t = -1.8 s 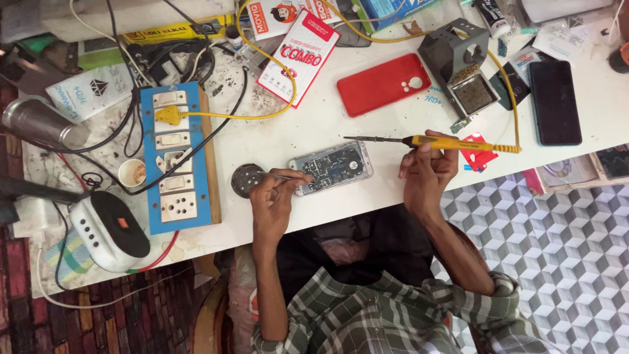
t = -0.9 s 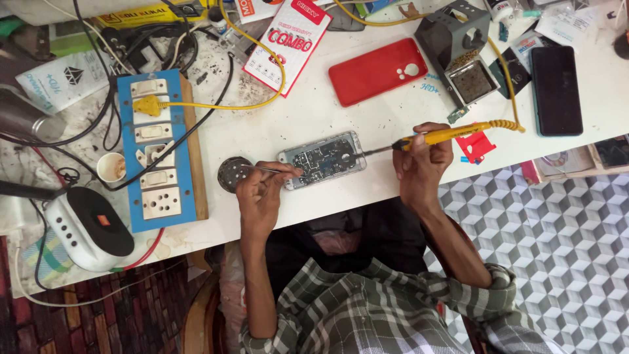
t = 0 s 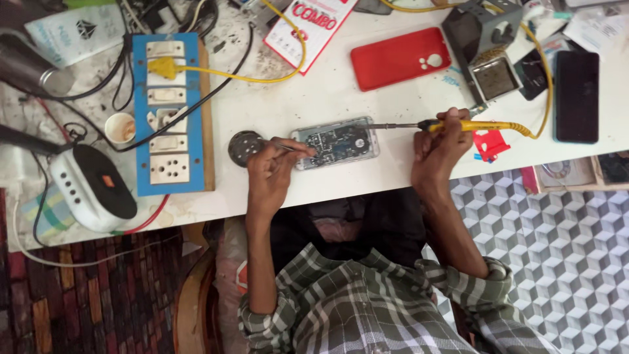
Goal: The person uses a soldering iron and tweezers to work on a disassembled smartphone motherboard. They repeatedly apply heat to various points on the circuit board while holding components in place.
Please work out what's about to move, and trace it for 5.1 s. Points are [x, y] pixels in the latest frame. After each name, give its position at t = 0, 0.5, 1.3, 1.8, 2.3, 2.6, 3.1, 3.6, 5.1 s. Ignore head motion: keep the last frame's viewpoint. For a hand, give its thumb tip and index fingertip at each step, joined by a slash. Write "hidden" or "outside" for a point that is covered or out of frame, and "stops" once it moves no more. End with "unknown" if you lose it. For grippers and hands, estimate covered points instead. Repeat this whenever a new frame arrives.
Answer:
yellow soldering iron: [444, 125] [438, 127] [432, 127] [430, 127] [427, 126] [428, 127] [426, 128] [428, 128] [422, 126]
right hand: [457, 109]/[445, 121] [448, 112]/[441, 124] [439, 111]/[433, 124] [438, 112]/[436, 124] [434, 110]/[426, 124] [435, 111]/[428, 124] [433, 111]/[427, 124] [436, 112]/[431, 124] [429, 112]/[422, 123]

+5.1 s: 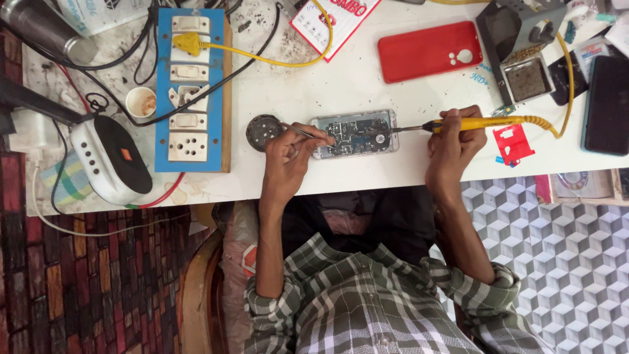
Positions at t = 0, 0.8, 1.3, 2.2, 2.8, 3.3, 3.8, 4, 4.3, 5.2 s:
yellow soldering iron: [448, 125] [461, 123] [450, 122] [446, 125] [455, 124] [468, 120] [465, 127] [478, 123] [460, 123] [473, 125]
right hand: [456, 110]/[448, 122] [474, 108]/[464, 118] [458, 104]/[450, 121] [455, 108]/[449, 123] [467, 108]/[457, 120] [483, 110]/[471, 115] [481, 112]/[467, 124] [492, 118]/[484, 120] [468, 122]/[460, 121] [469, 126]/[478, 124]

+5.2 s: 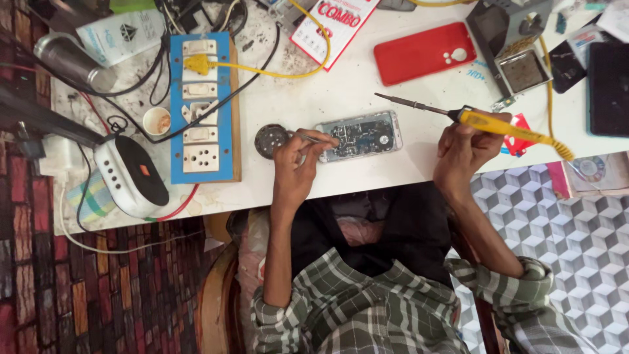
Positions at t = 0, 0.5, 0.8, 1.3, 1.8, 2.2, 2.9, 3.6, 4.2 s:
yellow soldering iron: [474, 118] [468, 123] [448, 117] [451, 115] [447, 113] [446, 116] [446, 117] [441, 119] [439, 121]
metal tweezers: [311, 139] [310, 137] [308, 138] [307, 137] [305, 139] [305, 136] [335, 119] stops
left hand: [323, 141]/[327, 138] [322, 139]/[327, 138] [320, 140]/[325, 139] [320, 140]/[323, 139] [318, 141]/[322, 140] [318, 139]/[322, 137] [341, 126]/[344, 124] [340, 130]/[344, 130] [338, 126]/[340, 129]
right hand: [469, 119]/[478, 118] [466, 115]/[467, 115] [444, 104]/[443, 113] [454, 99]/[448, 115] [448, 98]/[443, 112] [448, 100]/[445, 116] [445, 101]/[444, 117] [440, 105]/[435, 118] [436, 106]/[435, 119]

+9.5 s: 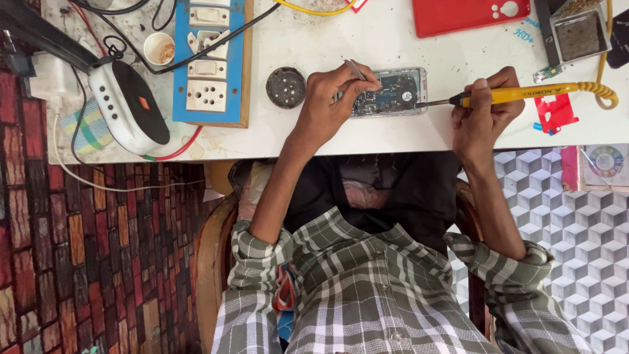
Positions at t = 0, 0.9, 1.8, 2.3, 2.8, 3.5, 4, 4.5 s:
yellow soldering iron: [478, 97] [469, 96] [467, 96] [472, 97] [463, 97] stops
right hand: [484, 78]/[482, 93] [473, 79]/[470, 92] [472, 79]/[470, 91] [479, 79]/[476, 90] [464, 82]/[463, 92] [466, 81]/[467, 92] [470, 80]/[471, 90] [463, 82]/[461, 93]

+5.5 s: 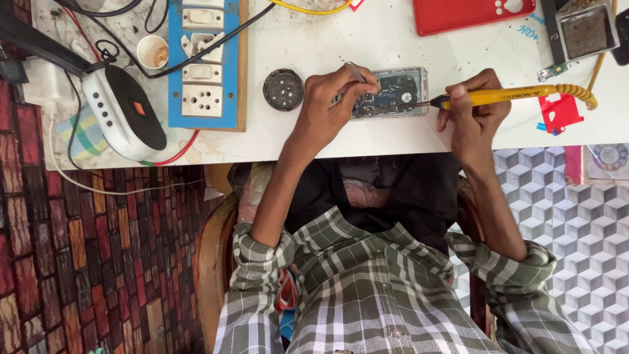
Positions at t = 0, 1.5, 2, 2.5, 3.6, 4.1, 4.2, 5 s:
yellow soldering iron: [460, 99] [467, 100] [469, 100] [476, 100] stops
right hand: [459, 85]/[460, 95] [469, 84]/[470, 94] [472, 85]/[471, 96] [480, 84]/[480, 96] [482, 80]/[481, 93] stops

